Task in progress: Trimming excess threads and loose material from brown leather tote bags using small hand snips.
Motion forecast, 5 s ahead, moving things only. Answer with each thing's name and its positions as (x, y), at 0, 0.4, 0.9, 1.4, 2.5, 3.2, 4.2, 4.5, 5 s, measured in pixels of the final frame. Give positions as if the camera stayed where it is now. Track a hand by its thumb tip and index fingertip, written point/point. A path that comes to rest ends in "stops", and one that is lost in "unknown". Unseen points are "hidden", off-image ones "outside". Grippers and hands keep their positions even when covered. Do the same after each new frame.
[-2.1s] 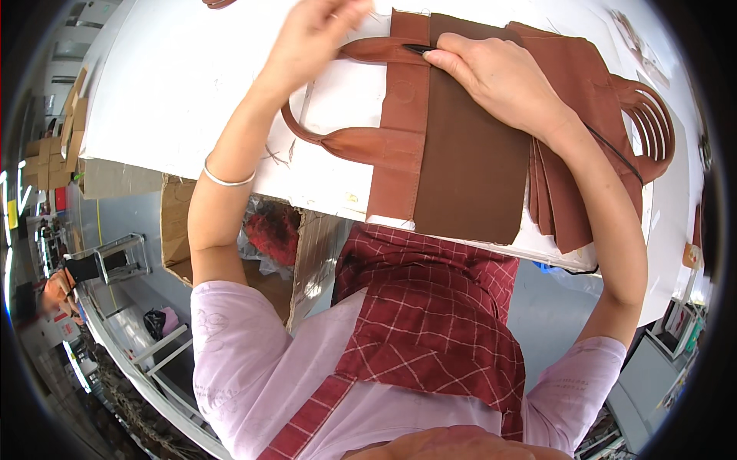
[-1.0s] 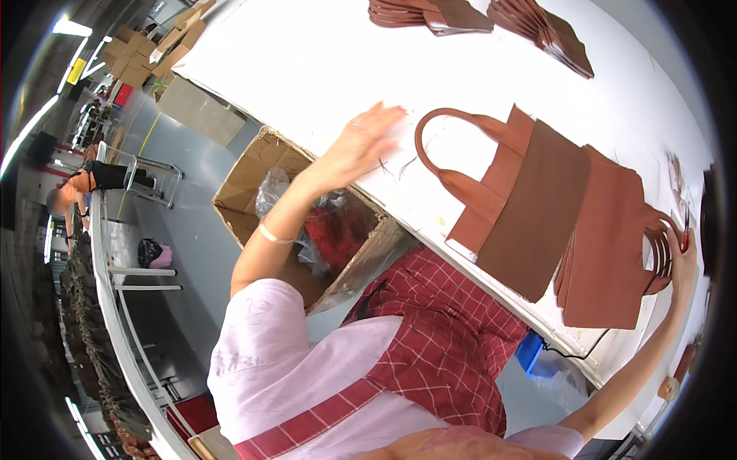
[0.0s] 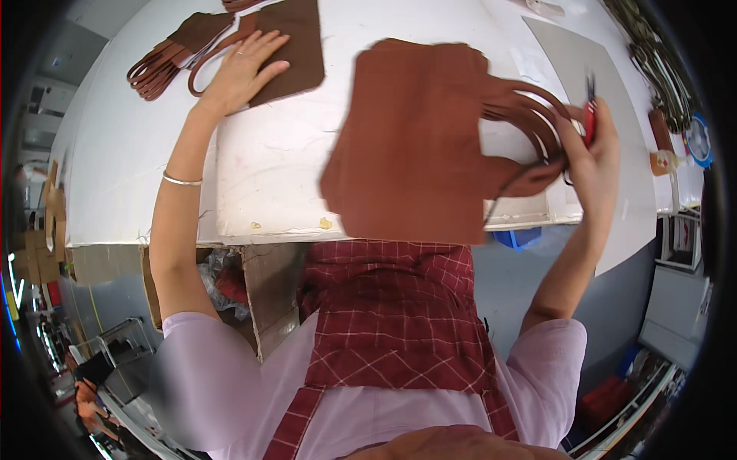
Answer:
red-handled thread snips: (590, 113) (686, 148) (504, 181) (503, 186) (487, 183) (487, 181) (501, 92) (495, 88) (492, 88)
two-tone brown tote panel: (274, 52) (281, 68) stops
stack of brown leather tote panels: (412, 144) (418, 159) stops
left hand: (285, 64)/(283, 35) (431, 168)/(437, 140) (457, 162)/(452, 160) (467, 169)/(464, 177) (458, 169)/(451, 175) unknown
right hand: (566, 114)/(571, 110) (672, 142)/(668, 129) (503, 192)/(535, 190) (501, 196)/(531, 200) (491, 196)/(521, 192) (490, 192)/(519, 189) (502, 100)/(518, 96) (496, 95)/(515, 93) (493, 95)/(518, 96)

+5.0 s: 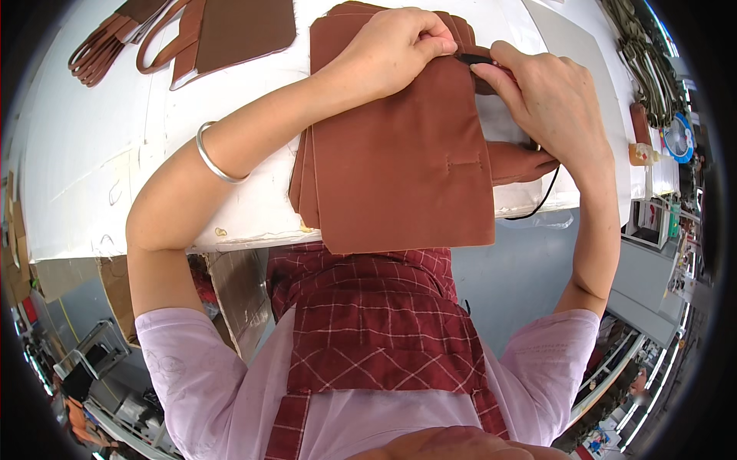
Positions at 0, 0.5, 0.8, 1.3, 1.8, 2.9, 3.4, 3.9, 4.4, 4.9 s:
red-handled thread snips: (480, 60) (479, 62) (458, 62) (459, 62) (593, 66) (579, 74) (583, 79) (573, 50) (605, 53) (323, 117)
two-tone brown tote panel: (233, 32) (233, 32) (233, 32) (233, 32) (233, 32) (233, 32) (233, 32) (244, 65) (281, 223) hidden
two-tone brown tote panel: (401, 136) (401, 136) (401, 136) (401, 136) (401, 136) outside (239, 10) (250, 12) (254, 126) (265, 132)
two-tone brown tote panel: hidden hidden hidden hidden hidden (408, 97) (419, 94) (423, 75) (420, 80) (420, 80)
stack of brown leather tote panels: (396, 136) (396, 136) (396, 136) (396, 136) (396, 136) (406, 101) (416, 95) (421, 77) (418, 84) (418, 84)
left hand: (453, 46)/(440, 50) (446, 37)/(439, 48) (434, 27)/(434, 44) (437, 25)/(435, 45) (164, 303)/(164, 289) unknown
right hand: (482, 68)/(508, 71) (478, 69)/(507, 74) (461, 68)/(492, 73) (461, 69)/(493, 74) (577, 72)/(581, 87) (550, 88)/(564, 81) (557, 92)/(571, 86) (553, 65)/(562, 57) (569, 52)/(582, 53) (306, 143)/(341, 127)

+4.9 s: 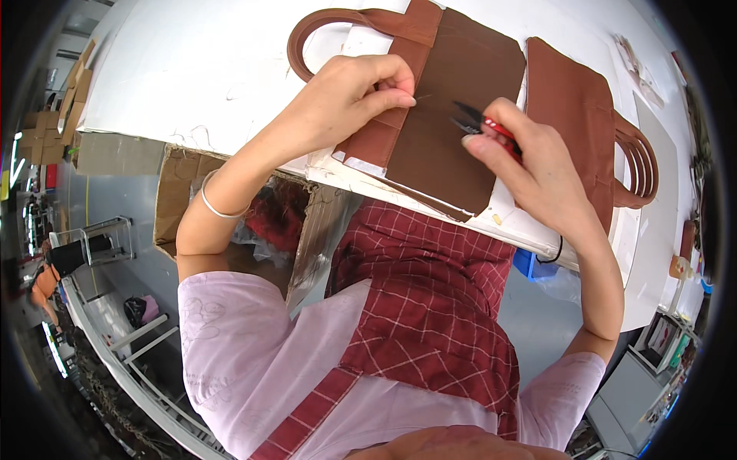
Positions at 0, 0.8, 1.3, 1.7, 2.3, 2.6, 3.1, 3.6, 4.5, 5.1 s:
red-handled thread snips: (488, 124) (427, 120) (423, 120) (420, 119) (410, 114) (403, 113) (404, 112) (495, 81) (442, 46) (431, 39)
left hand: (404, 110)/(396, 103) (399, 92)/(393, 91) (392, 92)/(384, 79) (382, 91)/(383, 75) (378, 91)/(371, 87) (381, 90)/(374, 86) (363, 95)/(357, 91) (346, 33)/(341, 26) (445, 14)/(443, 21) outside/(435, 4)
right hand: (469, 139)/(496, 140) (428, 131)/(457, 133) (424, 131)/(451, 133) (422, 130)/(450, 132) (412, 124)/(441, 127) (405, 123)/(435, 125) (408, 123)/(437, 124) (488, 87)/(509, 101) (448, 53)/(472, 63) (434, 46)/(459, 55)

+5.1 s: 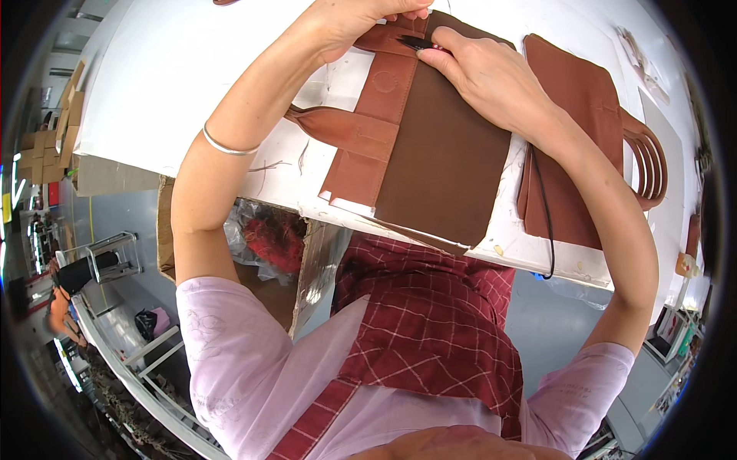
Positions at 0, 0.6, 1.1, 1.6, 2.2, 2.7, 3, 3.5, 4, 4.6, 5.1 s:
red-handled thread snips: (421, 44) (413, 44) hidden (622, 191) (606, 186) (607, 190) (608, 195) (598, 186) (604, 186) (613, 109) (611, 108)
left hand: outside/(423, 5) outside (205, 174)/(191, 163) (588, 165)/(587, 151) (597, 166)/(582, 160) (600, 167)/(586, 165) (591, 153)/(581, 146) (587, 167)/(574, 157) (600, 105)/(589, 111) (594, 81)/(580, 78) (595, 89)/(585, 90)

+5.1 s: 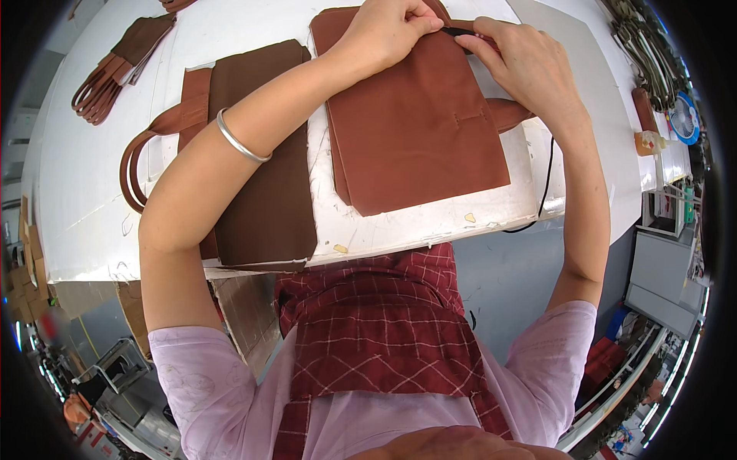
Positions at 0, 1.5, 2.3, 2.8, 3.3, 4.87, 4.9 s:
red-handled thread snips: (463, 32) (522, 1) (538, 49) (544, 42) (559, 48) (241, 152) (239, 154)
two-tone brown tote panel: (412, 113) (412, 113) (379, 85) (251, 142) (239, 133) (239, 141) (239, 141)
stack of brown leather tote panels: (410, 115) (410, 115) (382, 98) (426, 85) (404, 87) (291, 121) (291, 121)
left hand: (437, 24)/(430, 31) (302, 144)/(286, 151) (514, 118)/(490, 86) (80, 111)/(115, 110) (128, 193)/(122, 195) (173, 141)/(178, 139) (185, 147)/(185, 144)
right hand: (464, 37)/(480, 35) (527, 20)/(540, 33) (510, 57)/(525, 56) (519, 60)/(534, 54) (532, 58)/(553, 61) (245, 165)/(274, 145) (243, 165)/(271, 146)

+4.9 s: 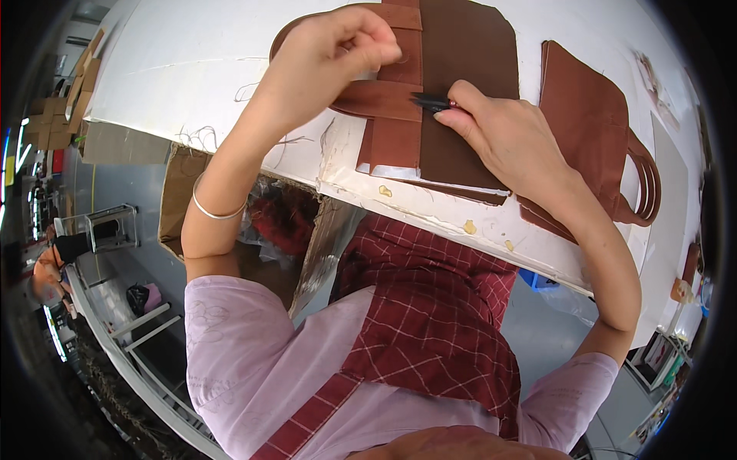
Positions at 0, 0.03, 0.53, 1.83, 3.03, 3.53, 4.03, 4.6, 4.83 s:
red-handled thread snips: (438, 102) (435, 103) (417, 102) (427, 89) (414, 31) (410, 35) (597, 88) (617, 211) (602, 206)
left hand: (393, 44)/(391, 46) (396, 58)/(391, 56) (398, 83)/(387, 77) (416, 26)/(394, 24) outside/(413, 5) outside/(415, 6) (163, 178)/(153, 156) (561, 168)/(565, 156) (577, 178)/(576, 165)
right hand: (440, 117)/(468, 118) (439, 116)/(467, 117) (423, 115)/(453, 111) (428, 108)/(456, 104) (422, 40)/(452, 46) (416, 42)/(444, 47) (595, 98)/(600, 104) (616, 218)/(626, 222) (600, 215)/(612, 226)

